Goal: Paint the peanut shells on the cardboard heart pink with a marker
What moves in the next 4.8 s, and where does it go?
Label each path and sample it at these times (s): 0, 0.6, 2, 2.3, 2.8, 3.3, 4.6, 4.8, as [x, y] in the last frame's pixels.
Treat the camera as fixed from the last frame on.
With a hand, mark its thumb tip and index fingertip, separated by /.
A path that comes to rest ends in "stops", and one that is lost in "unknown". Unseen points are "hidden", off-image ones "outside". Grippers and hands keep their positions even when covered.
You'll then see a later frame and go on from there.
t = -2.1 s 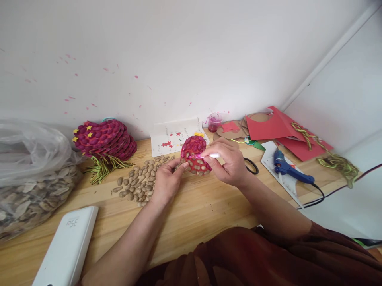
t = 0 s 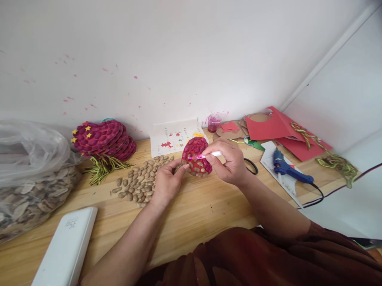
white marker with pink tip: [209, 155] [212, 152] [209, 155] [236, 121] [217, 114] [220, 109] [205, 152] [201, 154]
right hand: [208, 154]/[205, 155] [209, 153]/[205, 154] [209, 155]/[204, 156] [233, 118]/[229, 120] [213, 115]/[215, 119] [215, 111]/[216, 115] [202, 151]/[201, 153] [200, 154]/[198, 156]

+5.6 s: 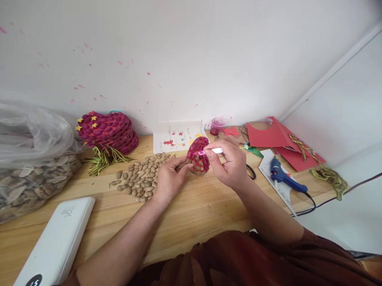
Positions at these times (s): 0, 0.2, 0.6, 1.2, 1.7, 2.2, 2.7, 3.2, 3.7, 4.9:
white marker with pink tip: [210, 151] [210, 151] [209, 154] [208, 155] [213, 151] [211, 152] [214, 151] [214, 149] [211, 151] [230, 113]
right hand: [207, 150]/[206, 152] [208, 150]/[206, 151] [207, 153]/[205, 155] [207, 154]/[205, 156] [210, 151]/[208, 153] [211, 151]/[208, 153] [212, 150]/[210, 152] [214, 148]/[211, 150] [210, 150]/[208, 152] [229, 111]/[228, 114]

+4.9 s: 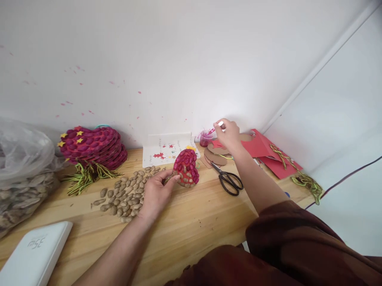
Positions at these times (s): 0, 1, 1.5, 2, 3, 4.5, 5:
white marker with pink tip: [216, 127] [216, 129] [202, 163] [201, 163] [201, 164] [199, 170] [197, 173]
right hand: [215, 125]/[215, 128] [217, 125]/[216, 128] [201, 162]/[198, 163] [201, 162]/[198, 164] [201, 162]/[199, 164] [196, 169]/[194, 172] [194, 173]/[192, 176]

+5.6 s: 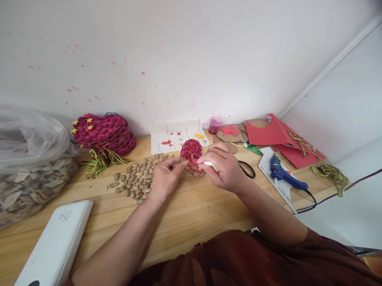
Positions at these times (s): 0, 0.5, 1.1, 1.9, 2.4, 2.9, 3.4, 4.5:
white marker with pink tip: [205, 163] [205, 163] [204, 163] [210, 158] [210, 158] stops
right hand: [202, 163]/[200, 165] [202, 164]/[201, 166] [202, 163]/[201, 164] [208, 158]/[205, 160] [208, 158]/[205, 159] [209, 156]/[206, 159] stops

